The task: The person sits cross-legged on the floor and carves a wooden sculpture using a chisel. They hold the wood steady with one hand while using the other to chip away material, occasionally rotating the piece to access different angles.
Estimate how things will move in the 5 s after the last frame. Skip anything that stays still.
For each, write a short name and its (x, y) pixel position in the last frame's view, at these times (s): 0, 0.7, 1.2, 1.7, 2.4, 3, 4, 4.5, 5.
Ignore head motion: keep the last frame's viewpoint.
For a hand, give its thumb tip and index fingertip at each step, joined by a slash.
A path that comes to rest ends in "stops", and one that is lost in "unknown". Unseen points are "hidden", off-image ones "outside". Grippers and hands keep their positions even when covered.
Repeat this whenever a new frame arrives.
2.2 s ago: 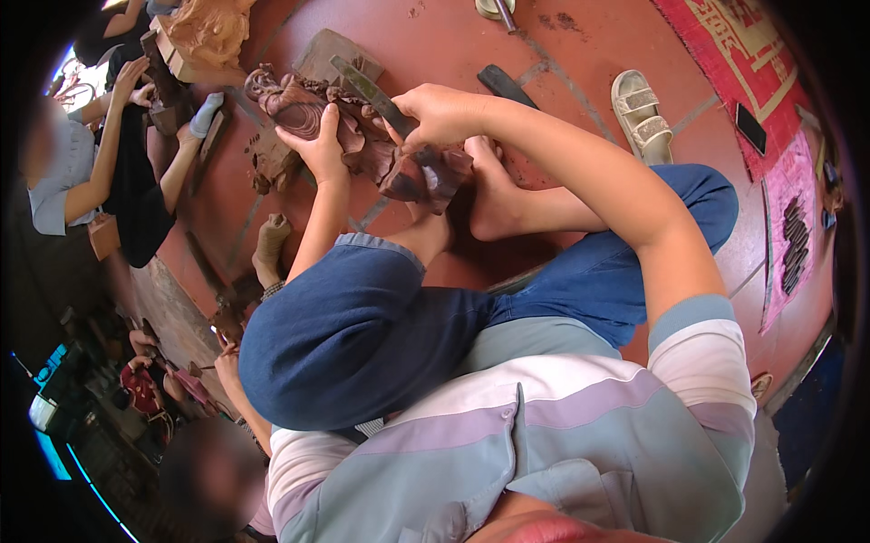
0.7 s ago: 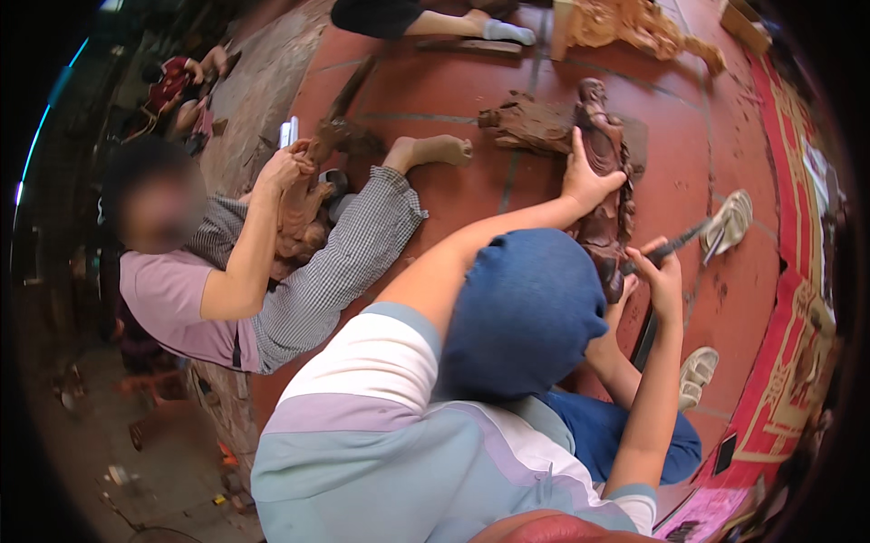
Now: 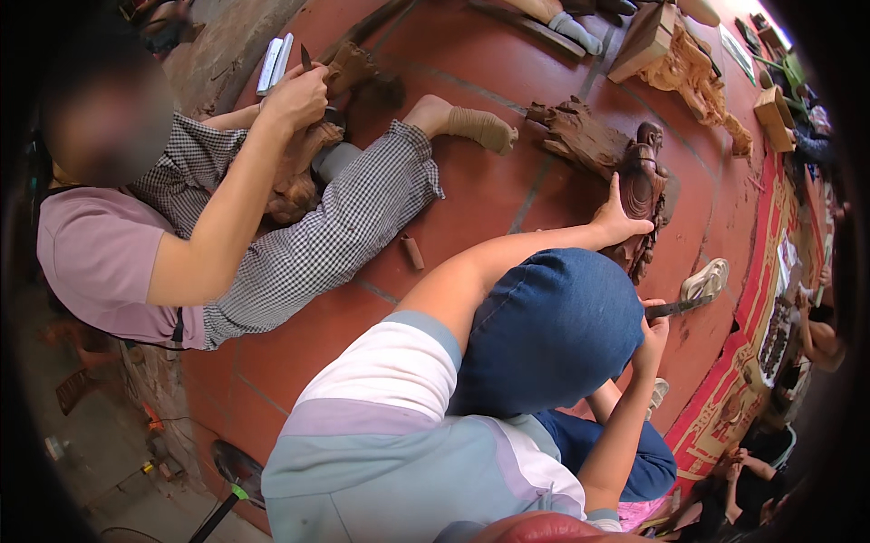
dark reddish-brown wooden figure statue: (639, 201) (626, 214) (622, 210) (596, 197) (608, 213) (607, 223) (619, 218) (610, 217) (610, 220)
long flat metal chisel blade: (674, 307) (657, 303) (633, 301) (617, 282) (638, 263) (639, 257) (627, 271) (660, 302) (643, 299)
left hand: (649, 231)/(607, 174) (640, 234)/(595, 185) (629, 219)/(613, 196) (606, 198)/(584, 176) (558, 137)/(560, 96) (542, 302)/(538, 237) (516, 299)/(489, 283) (548, 289)/(550, 249) (568, 363)/(589, 317)
right hand: (635, 306)/(640, 306) (624, 301)/(629, 299) (605, 299)/(610, 293) (595, 282)/(592, 275) (617, 264)/(610, 259) (618, 257)/(611, 251) (606, 276)/(596, 266) (651, 292)/(641, 281) (624, 291)/(627, 282)

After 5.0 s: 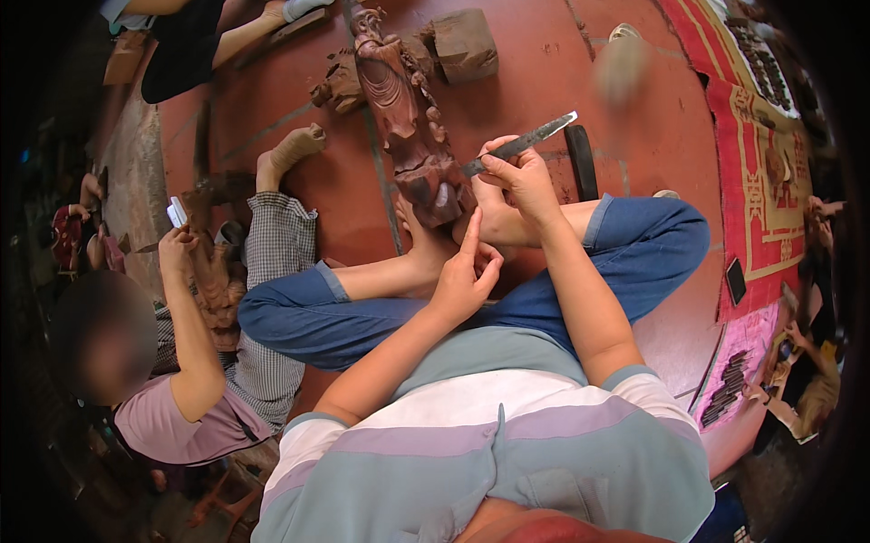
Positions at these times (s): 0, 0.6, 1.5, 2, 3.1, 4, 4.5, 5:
long flat metal chisel blade: (519, 144) (468, 129) (455, 125) (453, 133) (453, 133) (450, 126) (439, 119) (445, 135)
left hand: (494, 263)/(474, 209) (501, 222)/(445, 176) (505, 216)/(446, 171) (506, 231)/(448, 181) (505, 232)/(447, 181) (500, 222)/(451, 172) (503, 221)/(452, 170) (502, 232)/(446, 182)
right hand: (486, 157)/(488, 145) (452, 164)/(452, 153) (452, 160)/(452, 151) (447, 170)/(447, 162) (449, 172)/(446, 162) (446, 164)/(444, 154) (440, 157)/(440, 147) (449, 168)/(445, 158)

